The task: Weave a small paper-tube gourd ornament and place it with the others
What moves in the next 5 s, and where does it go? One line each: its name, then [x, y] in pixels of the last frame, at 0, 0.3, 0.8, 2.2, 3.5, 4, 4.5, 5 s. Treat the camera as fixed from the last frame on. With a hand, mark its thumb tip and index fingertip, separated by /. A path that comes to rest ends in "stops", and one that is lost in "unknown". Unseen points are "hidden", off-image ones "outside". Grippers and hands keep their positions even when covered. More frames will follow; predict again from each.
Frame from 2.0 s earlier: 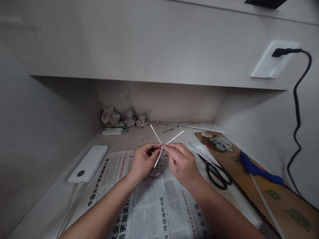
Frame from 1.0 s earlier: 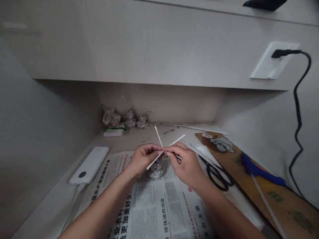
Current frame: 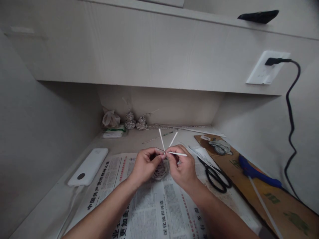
woven paper gourd with long splayed ends: [160, 170] [161, 174] [166, 177] [155, 172] [156, 171] [157, 172] [161, 174] [161, 174]
blue hot glue gun: [255, 172] [255, 172] [255, 172] [255, 172] [253, 172] [253, 171] [282, 166] [214, 183]
left hand: [167, 156]/[166, 156] [167, 156]/[165, 157] [167, 158]/[166, 158] [166, 155]/[165, 154] [158, 149]/[157, 148] [159, 149]/[157, 150] [162, 153]/[161, 153] [168, 158]/[166, 158]
right hand: [170, 154]/[166, 155] [170, 154]/[166, 154] [169, 156]/[164, 157] [170, 153]/[166, 153] [257, 177]/[256, 172] [261, 178]/[258, 169] [263, 164]/[262, 165] [205, 186]/[193, 178]

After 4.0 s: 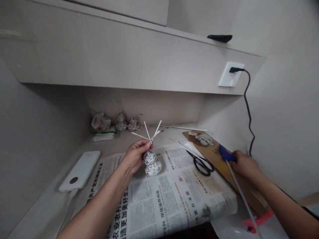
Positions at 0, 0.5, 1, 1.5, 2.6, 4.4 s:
blue hot glue gun: [229, 156] [245, 148] [195, 158] [184, 165] [182, 168] [199, 164]
left hand: [152, 144]/[151, 145] [155, 147]/[154, 148] [160, 151]/[159, 151] [161, 151]/[160, 151] [160, 151]/[159, 152] [158, 149]/[157, 150]
right hand: [235, 161]/[233, 155] [235, 149]/[234, 150] [191, 168]/[182, 164] [180, 178]/[174, 174] [176, 179]/[180, 181] [196, 173]/[195, 169]

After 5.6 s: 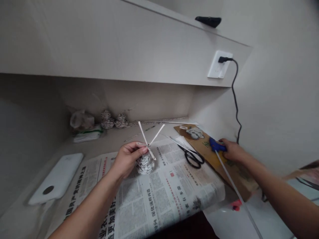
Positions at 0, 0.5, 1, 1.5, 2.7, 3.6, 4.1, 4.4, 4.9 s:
left hand: [148, 149]/[147, 148] [147, 147]/[147, 145] [148, 148]/[147, 145] [149, 149]/[149, 146] [152, 151]/[154, 148] [152, 153]/[152, 152] [153, 156]/[152, 155] [151, 150]/[150, 149] [152, 153]/[152, 149]
right hand: [226, 152]/[219, 142] [150, 158]/[155, 152] [155, 148]/[159, 151] [160, 147]/[159, 146] [158, 151]/[157, 152] [156, 153]/[155, 155] [158, 156]/[157, 160] [156, 151]/[154, 150] [154, 150]/[155, 150]

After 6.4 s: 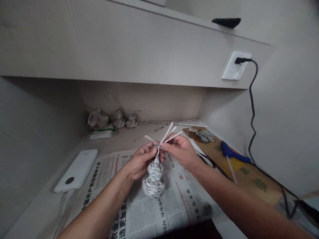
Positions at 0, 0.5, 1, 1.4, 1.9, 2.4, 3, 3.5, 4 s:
woven paper gourd with long splayed ends: [154, 179] [152, 174] [150, 170] [151, 169] [154, 166] [152, 162] [146, 146] [147, 150] [149, 151]
left hand: [158, 149]/[162, 147] [163, 153]/[163, 152] [163, 152]/[162, 149] [165, 156]/[167, 155] [165, 158]/[168, 158] [158, 147]/[162, 147] [153, 144]/[148, 137] [150, 142]/[144, 140] [154, 148]/[150, 143]
right hand: [162, 144]/[164, 144] [161, 146]/[162, 141] [168, 145]/[162, 140] [164, 151]/[167, 152] [164, 145]/[167, 148] [158, 139]/[154, 134] [140, 160]/[141, 146] [144, 160]/[144, 146] [144, 165]/[143, 155]

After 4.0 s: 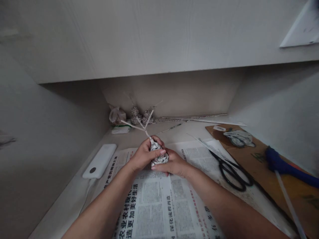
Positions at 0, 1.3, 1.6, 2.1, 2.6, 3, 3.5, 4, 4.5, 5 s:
woven paper gourd with long splayed ends: [159, 153] [160, 150] [162, 145] [163, 149] [163, 153] [163, 156] [160, 148] [166, 142] [166, 144] [165, 145]
left hand: [164, 151]/[160, 145] [159, 141]/[157, 137] [165, 146]/[164, 138] [165, 153]/[166, 142] [170, 159]/[167, 151] [173, 161]/[171, 153] [149, 136]/[165, 137] [161, 142]/[166, 134] [165, 146]/[165, 134] [168, 152]/[163, 137]
right hand: [153, 168]/[153, 156] [155, 160]/[160, 149] [158, 155]/[161, 144] [164, 144]/[165, 140] [167, 139]/[164, 146] [164, 145]/[166, 148] [168, 139]/[164, 137] [160, 151]/[165, 138] [160, 152]/[164, 140] [163, 153]/[165, 139]

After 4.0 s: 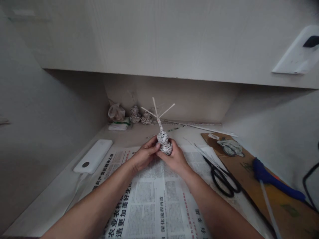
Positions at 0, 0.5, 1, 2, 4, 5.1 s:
woven paper gourd with long splayed ends: [164, 143] [164, 146] [163, 146] [111, 117] [137, 122] hidden
woven paper gourd with bent stem: [146, 118] [146, 118] [146, 118] [146, 118] [146, 118] [159, 128]
left hand: [161, 142]/[165, 136] [164, 147]/[164, 136] [166, 153]/[162, 138] [116, 120]/[109, 114] [140, 121]/[133, 117] [161, 111]/[160, 113]
right hand: [158, 151]/[164, 139] [158, 153]/[162, 142] [160, 154]/[163, 141] [160, 152]/[158, 147] [160, 152]/[157, 152] [163, 144]/[173, 136]

